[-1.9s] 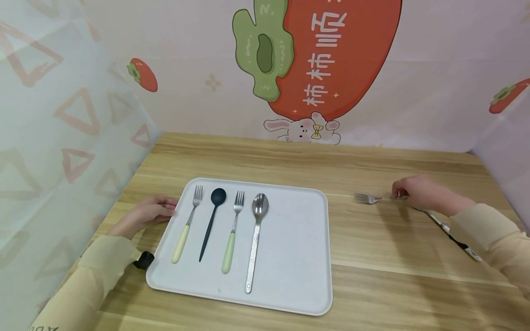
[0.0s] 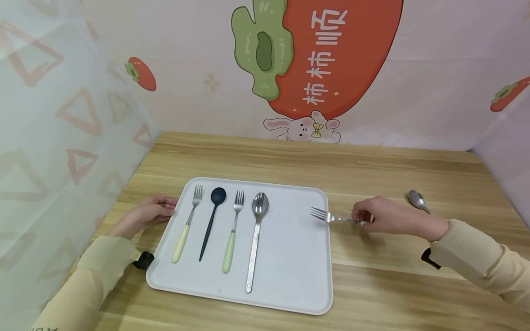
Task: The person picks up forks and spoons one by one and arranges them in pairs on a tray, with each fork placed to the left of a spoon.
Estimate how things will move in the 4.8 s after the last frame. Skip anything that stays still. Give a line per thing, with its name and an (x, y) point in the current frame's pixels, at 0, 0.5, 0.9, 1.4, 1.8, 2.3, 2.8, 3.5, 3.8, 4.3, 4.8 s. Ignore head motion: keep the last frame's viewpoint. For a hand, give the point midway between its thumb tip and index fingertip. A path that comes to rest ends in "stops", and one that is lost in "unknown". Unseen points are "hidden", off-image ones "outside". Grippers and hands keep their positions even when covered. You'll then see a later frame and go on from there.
fork with green handle: (354, 221) (342, 230) (330, 236) (314, 234) (300, 235) (288, 238) (284, 237) stops
right hand: (356, 225) (340, 236) (327, 241) (308, 236) (295, 237) (284, 240) (280, 240) (279, 242) (279, 242) (294, 241) (319, 231)

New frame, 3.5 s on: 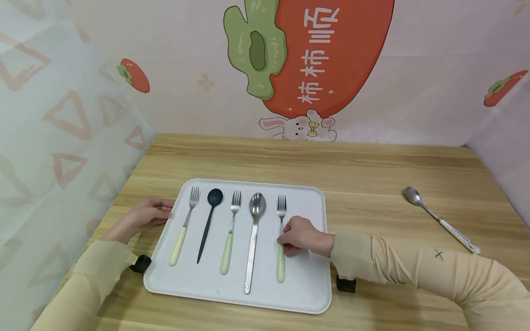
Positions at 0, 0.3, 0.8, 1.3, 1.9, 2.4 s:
right hand: (277, 242) (277, 242) (291, 241) (317, 230) (346, 216) (381, 201)

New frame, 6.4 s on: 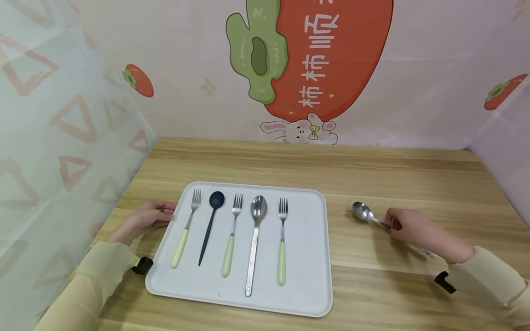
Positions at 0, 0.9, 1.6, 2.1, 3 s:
spoon with white patterned handle: (391, 229) (362, 237) (332, 245) (314, 241) (304, 240)
right hand: (387, 232) (357, 241) (325, 247) (309, 243) (300, 243)

